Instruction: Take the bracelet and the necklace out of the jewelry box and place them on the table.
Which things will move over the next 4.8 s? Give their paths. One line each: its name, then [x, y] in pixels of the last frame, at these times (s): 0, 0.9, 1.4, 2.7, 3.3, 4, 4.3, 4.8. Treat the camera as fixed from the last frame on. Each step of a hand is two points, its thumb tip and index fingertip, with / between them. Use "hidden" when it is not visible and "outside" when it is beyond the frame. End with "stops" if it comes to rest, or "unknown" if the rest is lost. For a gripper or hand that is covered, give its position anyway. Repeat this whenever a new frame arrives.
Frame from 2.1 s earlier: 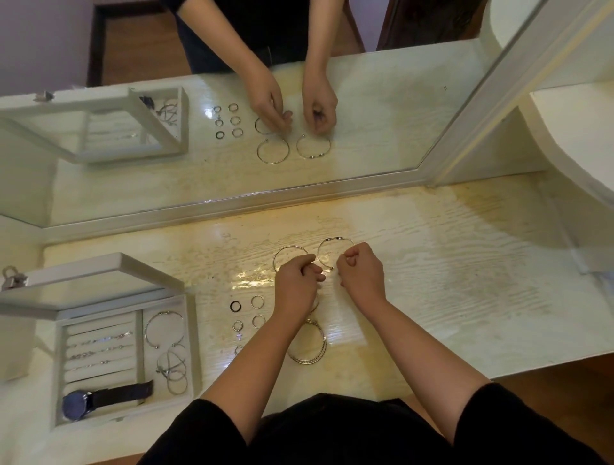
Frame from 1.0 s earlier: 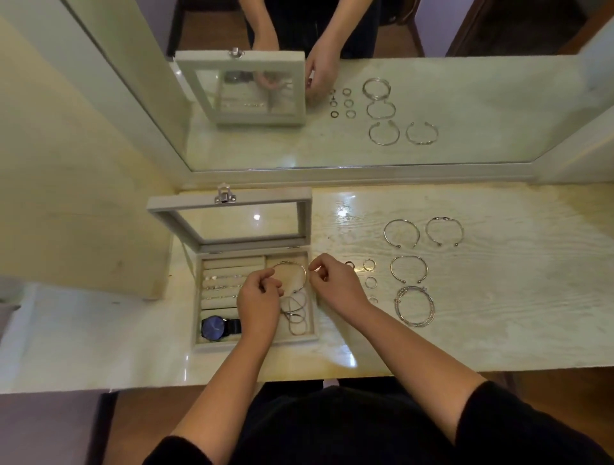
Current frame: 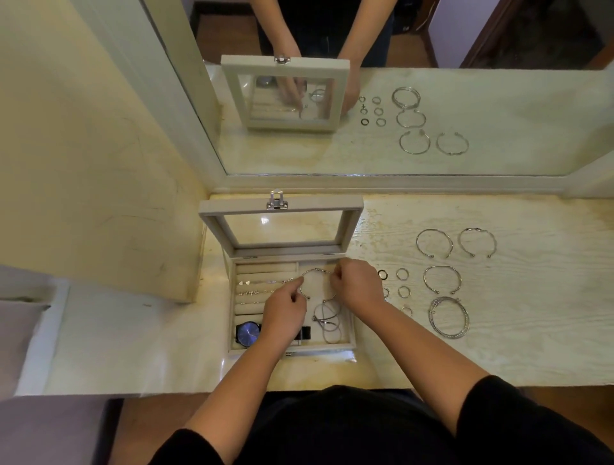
silver open cuff bracelet: [316, 284] [376, 278] [444, 278] [488, 283] stops
left hand: [297, 293]/[301, 272] [351, 268]/[354, 266] [420, 269]/[424, 269] [468, 283]/[477, 287] [471, 281]/[474, 291] [436, 271]/[448, 268] [387, 279]/[404, 276] [318, 281]/[332, 278]
right hand: [341, 272]/[343, 281] [386, 262]/[393, 270] [456, 277]/[458, 282] [506, 281]/[502, 283] [506, 279]/[503, 282] [485, 270]/[485, 275] [424, 273]/[428, 277] [347, 285]/[344, 286]

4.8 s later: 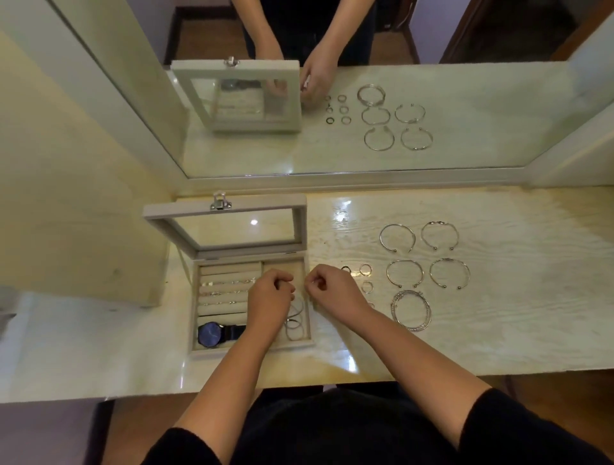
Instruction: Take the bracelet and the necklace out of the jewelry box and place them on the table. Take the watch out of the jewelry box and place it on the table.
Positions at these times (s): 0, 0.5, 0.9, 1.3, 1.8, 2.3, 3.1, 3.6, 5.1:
silver chain necklace: [293, 321] [293, 321] [287, 319] [287, 310] [319, 285] [375, 289] [456, 313] [474, 306] [476, 310]
left hand: [278, 280]/[291, 276] [258, 281]/[270, 277] [259, 283]/[270, 281] [276, 278]/[289, 284] [305, 255]/[333, 288] [358, 263]/[373, 293] [443, 317]/[446, 333] [470, 309]/[461, 316] [351, 295]/[374, 287]
right hand: [307, 282]/[304, 284] [288, 298]/[285, 284] [287, 296]/[284, 296] [285, 290]/[282, 289] [326, 254]/[323, 257] [404, 255]/[404, 253] [488, 295]/[485, 296] [509, 303]/[503, 305] [382, 294]/[374, 287]

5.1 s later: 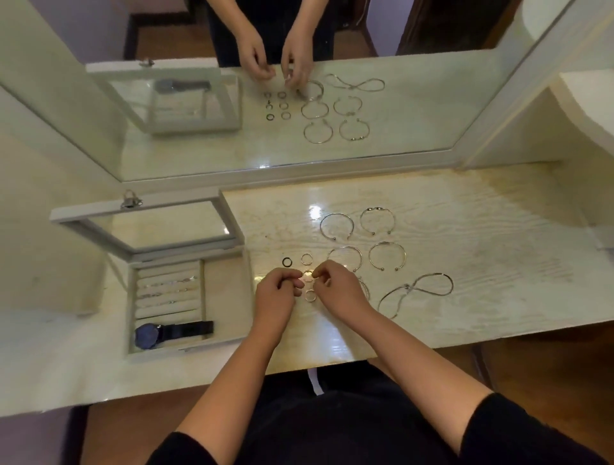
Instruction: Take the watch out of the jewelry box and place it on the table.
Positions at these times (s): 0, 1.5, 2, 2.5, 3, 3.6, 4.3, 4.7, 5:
blue-faced watch with black strap: [148, 336] [149, 337] [134, 334] [135, 316] [192, 276] [290, 258] [404, 259] [446, 250] [463, 241]
left hand: [285, 284]/[304, 274] [113, 336]/[123, 322] [106, 322]/[116, 308] [113, 314]/[120, 300] [180, 278]/[190, 262] [292, 269]/[288, 248] [394, 265]/[401, 249] [429, 253]/[436, 243] [434, 235]/[436, 234]
right hand: [318, 281]/[311, 275] [163, 331]/[169, 312] [158, 327]/[164, 314] [157, 322]/[159, 314] [210, 288]/[206, 278] [302, 271]/[304, 266] [401, 276]/[410, 273] [443, 254]/[437, 259] [461, 248]/[458, 249]

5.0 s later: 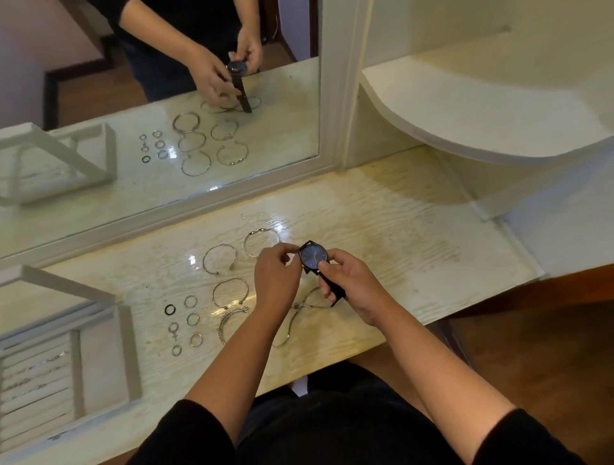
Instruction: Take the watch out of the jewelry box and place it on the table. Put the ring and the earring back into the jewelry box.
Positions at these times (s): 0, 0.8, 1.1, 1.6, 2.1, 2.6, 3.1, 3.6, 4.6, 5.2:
blue-faced watch with black strap: [313, 255] [335, 233] [343, 237] [343, 244] stops
left hand: [298, 251]/[301, 250] [319, 216]/[324, 199] [328, 220]/[335, 203] [325, 219]/[335, 208] [328, 218]/[334, 209] [325, 223]/[334, 206] [322, 233]/[330, 217] [266, 271]/[273, 257] [195, 365]/[189, 345] [223, 374]/[199, 370]
right hand: [315, 262]/[310, 264] [341, 254]/[335, 246] [347, 256]/[345, 258] [345, 260]/[350, 272] [346, 261]/[352, 276] [346, 276]/[361, 287] [348, 275]/[370, 284] [329, 267]/[342, 274] [283, 328]/[293, 317] [287, 337]/[311, 320]

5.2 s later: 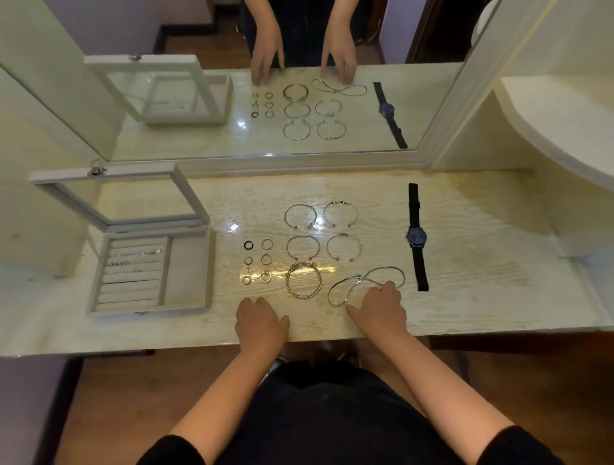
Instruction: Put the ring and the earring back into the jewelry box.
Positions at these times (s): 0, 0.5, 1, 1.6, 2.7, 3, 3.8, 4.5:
left hand: [284, 312]/[262, 302] [300, 316]/[258, 291] stops
right hand: [347, 299]/[369, 293] [354, 303]/[375, 290] [356, 304]/[370, 291] [357, 305]/[371, 288] [358, 298]/[368, 284] [359, 298]/[369, 285] [361, 301]/[370, 282] [356, 298]/[369, 283]

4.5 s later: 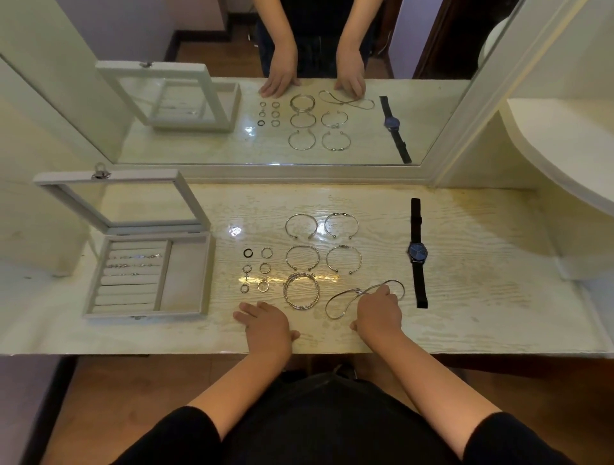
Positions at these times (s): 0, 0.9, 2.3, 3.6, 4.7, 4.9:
left hand: [295, 328]/[254, 299] [294, 328]/[253, 299] [294, 329]/[255, 298] [294, 329]/[254, 299] [286, 323]/[257, 301] [279, 315]/[265, 306]
right hand: [353, 313]/[367, 297] [351, 315]/[368, 304] [351, 315]/[367, 300] [348, 315]/[369, 301] [355, 314]/[372, 302] [362, 302]/[375, 299]

